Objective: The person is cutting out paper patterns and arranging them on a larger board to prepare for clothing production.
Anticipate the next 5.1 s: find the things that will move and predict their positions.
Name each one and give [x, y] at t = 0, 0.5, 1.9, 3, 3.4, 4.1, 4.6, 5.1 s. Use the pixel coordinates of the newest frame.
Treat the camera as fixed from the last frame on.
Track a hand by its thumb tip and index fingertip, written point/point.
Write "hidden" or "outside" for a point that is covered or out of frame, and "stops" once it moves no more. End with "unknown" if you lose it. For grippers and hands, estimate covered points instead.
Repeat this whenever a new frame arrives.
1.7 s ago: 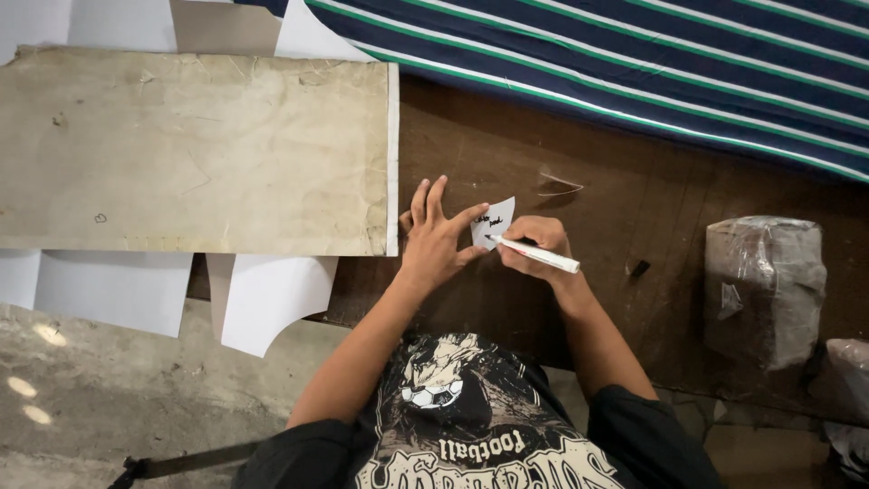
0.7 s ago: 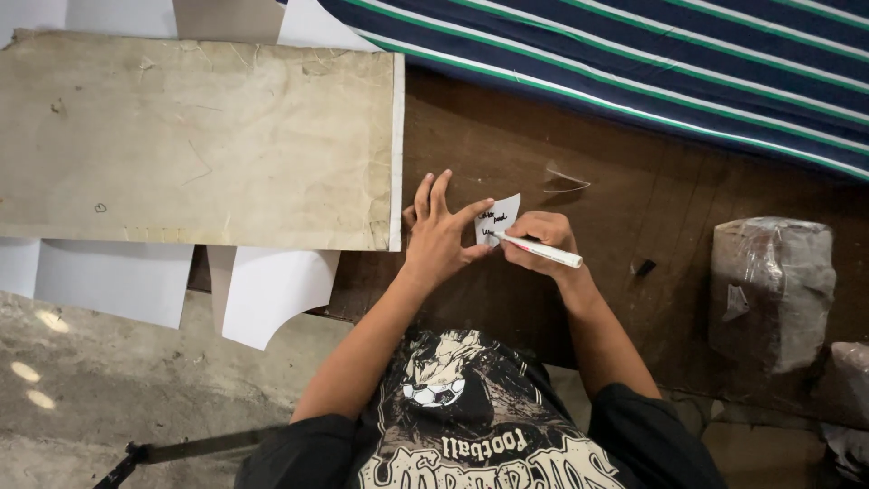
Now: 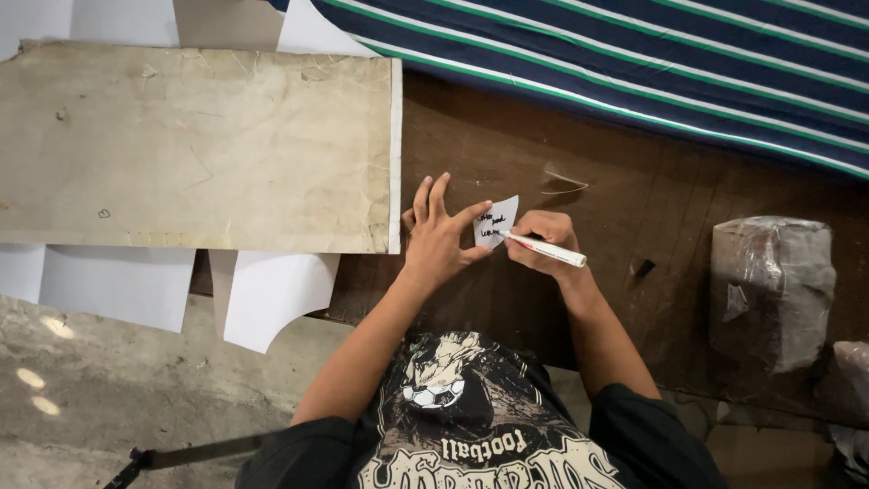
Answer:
white marker pen: [546, 249] [558, 241] [597, 207] stops
small white paper pattern piece: [496, 223] [492, 221] [394, 179] [338, 180] [330, 202] [318, 211] [338, 209] [353, 212]
small curved brown cardboard pattern piece: hidden hidden outside outside [370, 160] [353, 192] [361, 194] [355, 201]
left hand: [487, 253]/[488, 206] [487, 253]/[480, 198] [399, 199]/[367, 156] [340, 182]/[328, 145] [327, 196]/[316, 180] [312, 221]/[304, 201] [353, 218]/[319, 171] [363, 208]/[325, 177]
right hand: [507, 242]/[513, 234] [543, 218]/[554, 210] unknown

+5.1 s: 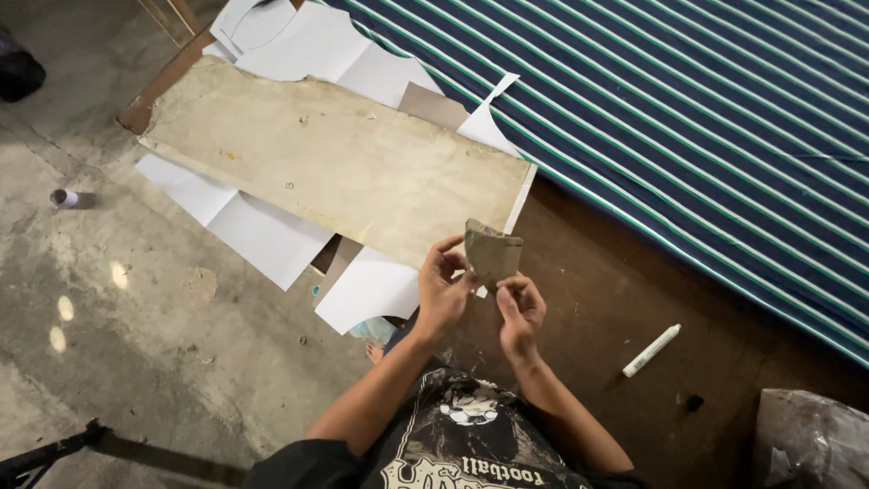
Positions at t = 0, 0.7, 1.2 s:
small white paper pattern piece: [468, 270] [466, 254] [470, 251]
small curved brown cardboard pattern piece: [492, 253] [517, 251] [519, 254]
left hand: [477, 271]/[464, 239] [458, 263]/[451, 257] [465, 258]/[464, 258]
right hand: [502, 297]/[505, 286] [520, 277]/[523, 266] [516, 280]/[527, 258]

